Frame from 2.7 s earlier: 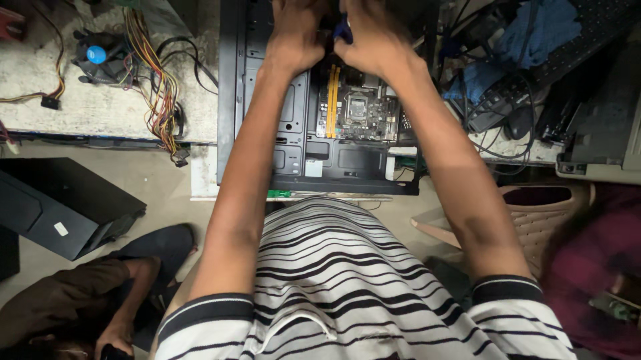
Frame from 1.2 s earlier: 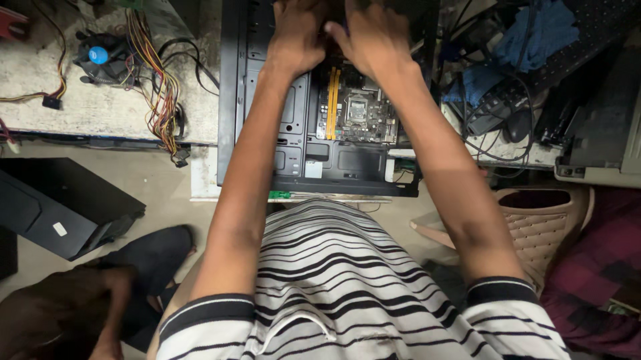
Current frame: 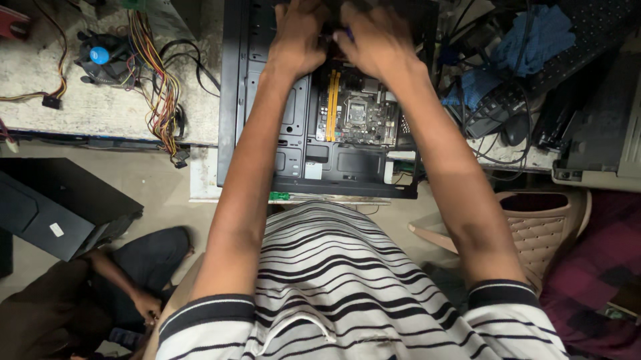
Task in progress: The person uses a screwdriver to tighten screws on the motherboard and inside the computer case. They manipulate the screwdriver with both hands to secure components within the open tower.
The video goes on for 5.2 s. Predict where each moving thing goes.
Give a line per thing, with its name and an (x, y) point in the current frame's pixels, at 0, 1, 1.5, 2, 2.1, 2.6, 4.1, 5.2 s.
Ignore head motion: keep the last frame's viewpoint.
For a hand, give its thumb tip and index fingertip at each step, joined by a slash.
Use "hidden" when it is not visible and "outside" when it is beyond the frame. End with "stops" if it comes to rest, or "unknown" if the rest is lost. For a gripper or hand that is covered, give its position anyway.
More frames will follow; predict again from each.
blue and red screwdriver: (344, 35) (341, 34) (343, 35) (348, 37) (346, 37) (366, 41) (373, 57) (372, 58)
right hand: (337, 38)/(349, 9) (337, 44)/outside (343, 42)/(352, 2) (339, 41)/(352, 5) (336, 40)/(355, 10) (353, 40)/(374, 21) (368, 48)/(387, 46) (367, 50)/(387, 47)

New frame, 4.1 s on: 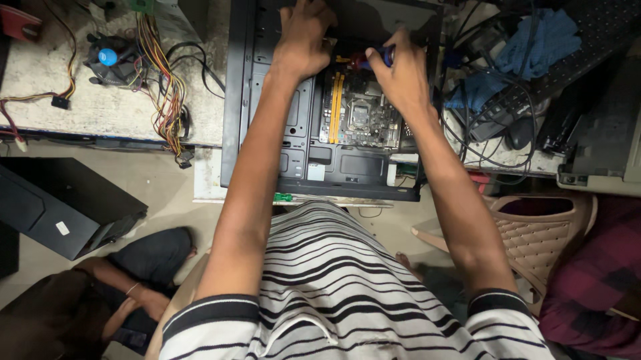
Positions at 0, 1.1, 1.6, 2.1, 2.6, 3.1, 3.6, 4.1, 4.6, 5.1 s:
blue and red screwdriver: (375, 59) (374, 60) (374, 59) (348, 45) (366, 46) (380, 57) (366, 59) (384, 59) (432, 73) (443, 96)
left hand: (324, 47)/(332, 28) (324, 47)/(331, 26) (322, 47)/(330, 25) (327, 48)/(331, 26) (326, 47)/(331, 26) (326, 46)/(333, 26) (326, 45)/(331, 26) (327, 44)/(331, 25) (328, 46)/(334, 24) (364, 75)/(375, 54)
right hand: (370, 50)/(389, 48) (369, 52)/(389, 49) (370, 51)/(389, 49) (340, 47)/(363, 25) (360, 48)/(380, 31) (377, 54)/(396, 41) (360, 58)/(380, 45) (381, 55)/(401, 46) (449, 73)/(471, 70) (470, 102)/(488, 102)

